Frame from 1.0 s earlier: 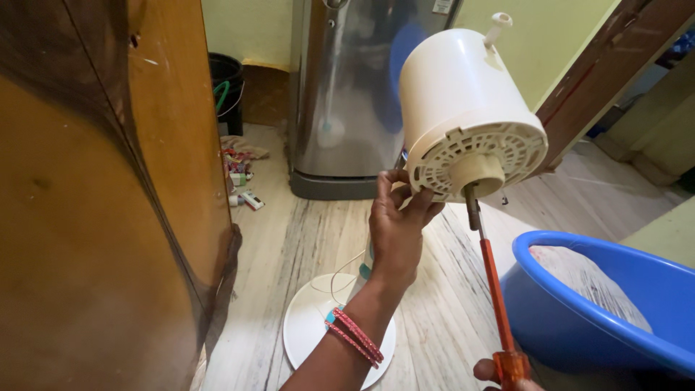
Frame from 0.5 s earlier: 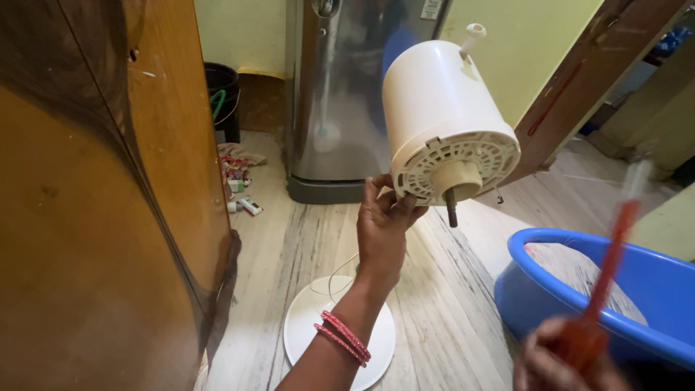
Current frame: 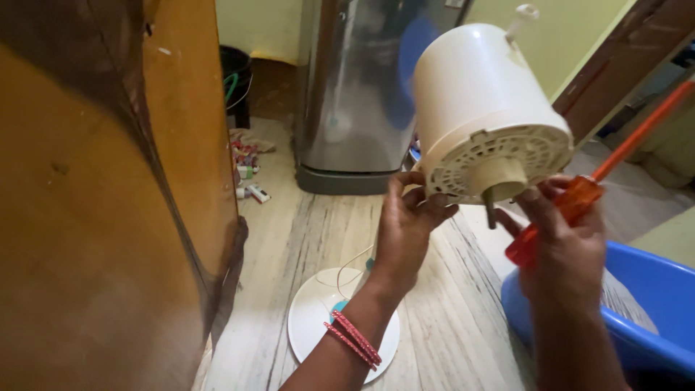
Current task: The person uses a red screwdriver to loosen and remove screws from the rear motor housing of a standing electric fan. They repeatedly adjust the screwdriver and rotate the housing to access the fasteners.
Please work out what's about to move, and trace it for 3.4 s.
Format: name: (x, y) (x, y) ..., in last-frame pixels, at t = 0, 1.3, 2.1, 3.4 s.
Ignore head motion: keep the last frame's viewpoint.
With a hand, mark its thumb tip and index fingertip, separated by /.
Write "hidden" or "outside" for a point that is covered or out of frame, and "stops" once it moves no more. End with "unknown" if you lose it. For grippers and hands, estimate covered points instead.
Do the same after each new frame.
red screwdriver: (608, 165) (552, 227) (591, 147) (586, 161)
white standing fan: (483, 125) (489, 138) (480, 120) (478, 126)
left hand: (441, 193)/(430, 178) (447, 194)/(431, 158) (436, 187)/(422, 154) (424, 191)/(417, 154)
right hand: (530, 193)/(554, 179) (540, 210)/(547, 200) (523, 182)/(538, 166) (511, 191)/(535, 177)

